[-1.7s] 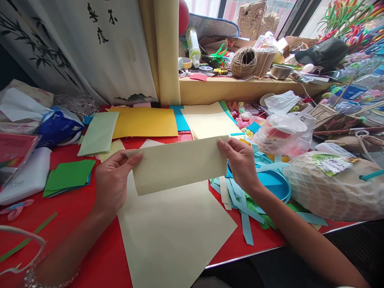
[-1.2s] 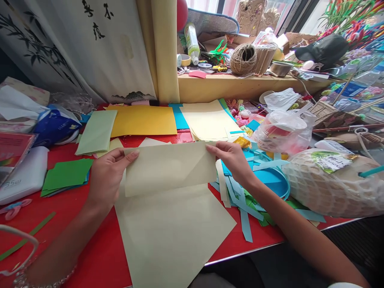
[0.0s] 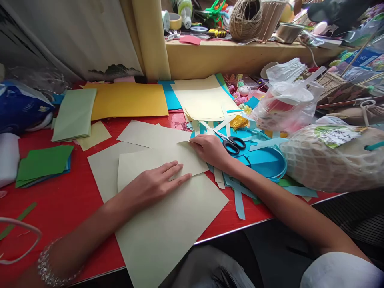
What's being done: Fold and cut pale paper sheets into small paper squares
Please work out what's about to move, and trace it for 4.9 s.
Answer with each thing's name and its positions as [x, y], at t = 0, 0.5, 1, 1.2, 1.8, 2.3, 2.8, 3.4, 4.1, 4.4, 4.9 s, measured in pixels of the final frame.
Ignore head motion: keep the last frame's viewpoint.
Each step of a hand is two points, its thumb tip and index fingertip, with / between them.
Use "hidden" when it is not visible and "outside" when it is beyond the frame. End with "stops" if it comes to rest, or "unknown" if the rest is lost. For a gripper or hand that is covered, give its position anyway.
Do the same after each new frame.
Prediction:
folded pale paper sheet: [161, 162] [162, 164] [161, 165] [160, 164] [160, 166] [159, 166] [159, 166] [160, 171] [159, 172] [163, 167] [158, 184]
left hand: [170, 179]/[189, 176] [172, 178]/[191, 176] [174, 181]/[189, 175] [172, 180]/[189, 175] [173, 180]/[190, 175] [173, 181]/[190, 175] [166, 185]/[184, 180] [109, 229]/[135, 206] [105, 221]/[125, 208] [161, 172]/[159, 154] [165, 164]/[153, 164]
right hand: [192, 142]/[189, 147] [191, 142]/[189, 147] [189, 144]/[188, 147] [191, 139]/[191, 134] [203, 184]/[196, 175] [206, 178]/[203, 173] [208, 177]/[204, 173] [207, 178]/[205, 175] [215, 174]/[209, 169] [212, 181]/[207, 179] [212, 182]/[208, 181]

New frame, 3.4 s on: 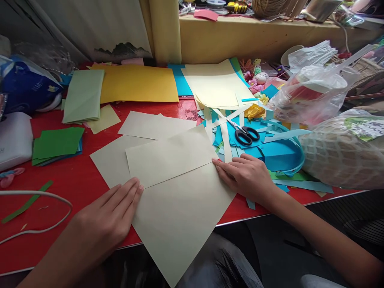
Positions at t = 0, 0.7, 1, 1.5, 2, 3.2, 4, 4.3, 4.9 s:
folded pale paper sheet: [171, 157] [170, 158] [174, 154] [169, 171] [187, 182] [197, 188] [191, 177] [210, 185] [197, 164]
narrower pale paper rectangle: [157, 126] [157, 126] [157, 126] [157, 126] [157, 126] [166, 122] [195, 159] [198, 168] [193, 143]
left hand: [121, 209]/[147, 188] [119, 201]/[136, 190] [172, 159]/[169, 140] [176, 151]/[164, 150] [179, 158]/[185, 154] [151, 114]/[153, 91] [164, 123]/[160, 117] [178, 118]/[180, 110] [170, 128]/[167, 134]
right hand: [218, 167]/[216, 164] [227, 163]/[221, 158] [224, 170]/[218, 168] [224, 171]/[219, 170] [217, 147]/[203, 147] [193, 138]/[188, 135] [196, 136]/[195, 116] [186, 160]/[173, 138] [216, 117]/[206, 113]

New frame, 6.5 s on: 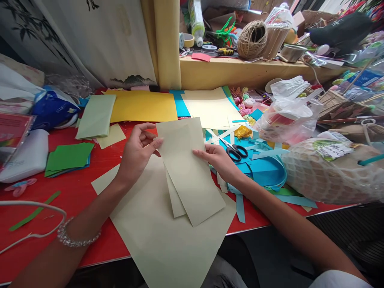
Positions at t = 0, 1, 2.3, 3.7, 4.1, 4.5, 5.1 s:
folded pale paper sheet: [179, 188] [191, 181] [192, 174] [192, 173] [192, 172] [191, 158] [187, 144]
narrower pale paper rectangle: [190, 168] [193, 176] [189, 173] [188, 174] [188, 173] [187, 158] [183, 145]
left hand: [164, 139]/[157, 128] [162, 140]/[156, 140] [165, 141]/[164, 130] [162, 139]/[162, 133] [161, 138]/[162, 133] [171, 147]/[169, 134] [178, 153]/[179, 151]
right hand: [195, 150]/[191, 154] [196, 149]/[189, 146] [195, 152]/[188, 148] [195, 153]/[191, 153] [194, 153]/[190, 151] [198, 150]/[193, 148] [198, 150]/[191, 144]

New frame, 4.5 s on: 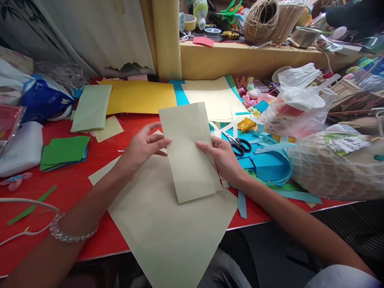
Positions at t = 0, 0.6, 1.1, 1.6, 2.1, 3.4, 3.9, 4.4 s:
folded pale paper sheet: [192, 152] [188, 137] [168, 123] [164, 120] [156, 113] [138, 91] [137, 90] [134, 87]
narrower pale paper rectangle: [187, 152] [183, 138] [164, 124] [160, 121] [151, 114] [133, 93] [133, 92] [130, 89]
black-handled scissors: [235, 144] [235, 144] [234, 143] [234, 144] [238, 108] [199, 155] stops
left hand: [170, 140]/[168, 126] [177, 147]/[179, 145] [164, 134]/[163, 134] [159, 131]/[159, 131] [152, 127]/[152, 125] [141, 118]/[140, 115] [142, 118]/[141, 115] [141, 118]/[139, 112]
right hand: [199, 143]/[194, 141] [199, 143]/[192, 137] [234, 144]/[238, 143] [238, 148]/[240, 146] [238, 123]/[230, 107] [193, 163]/[188, 162] [192, 162]/[188, 162] [190, 162]/[190, 165]

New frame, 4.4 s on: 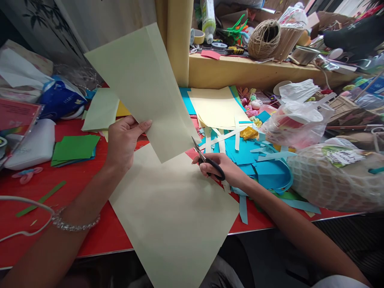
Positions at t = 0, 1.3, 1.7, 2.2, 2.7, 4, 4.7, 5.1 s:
folded pale paper sheet: [150, 94] [149, 94] [155, 100] [159, 103] [160, 105] [170, 113] [176, 119] [178, 121]
narrower pale paper rectangle: [146, 95] [145, 96] [151, 101] [154, 105] [155, 107] [165, 115] [171, 119] [174, 122]
left hand: [153, 122]/[152, 116] [152, 122]/[151, 117] [156, 124]/[156, 118] [159, 126]/[158, 121] [160, 128]/[159, 123] [167, 132]/[166, 128] [170, 135]/[170, 132] [172, 137]/[172, 135]
right hand: [197, 165]/[195, 168] [192, 166]/[200, 176] [192, 165]/[202, 176] [192, 163]/[203, 177] [192, 164]/[202, 176] [194, 162]/[203, 174] [196, 159]/[204, 172] [197, 160]/[207, 170]

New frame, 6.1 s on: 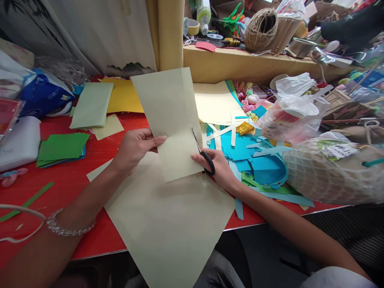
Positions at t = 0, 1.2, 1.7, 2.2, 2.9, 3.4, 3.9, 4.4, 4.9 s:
folded pale paper sheet: [175, 124] [180, 129] [183, 134] [184, 137] [186, 141] [188, 143] [191, 147] [193, 150] [194, 155]
narrower pale paper rectangle: [171, 125] [176, 130] [179, 134] [180, 138] [182, 141] [184, 144] [187, 148] [189, 150] [191, 155]
black-handled scissors: [202, 153] [202, 152] [204, 151] [205, 150] [208, 147] [209, 146] [213, 143] [215, 141] [219, 137]
left hand: [169, 136]/[168, 136] [172, 141]/[172, 141] [174, 144]/[175, 141] [176, 147]/[177, 143] [178, 148]/[179, 146] [180, 152]/[182, 150] [182, 154]/[183, 152] [184, 157]/[185, 156] [185, 160]/[187, 159]
right hand: [191, 155]/[198, 165] [194, 155]/[198, 164] [194, 153]/[201, 163] [194, 152]/[204, 162] [199, 148]/[205, 160] [201, 146]/[208, 159] [204, 142]/[213, 157] [204, 139]/[215, 155] [209, 135]/[215, 151]

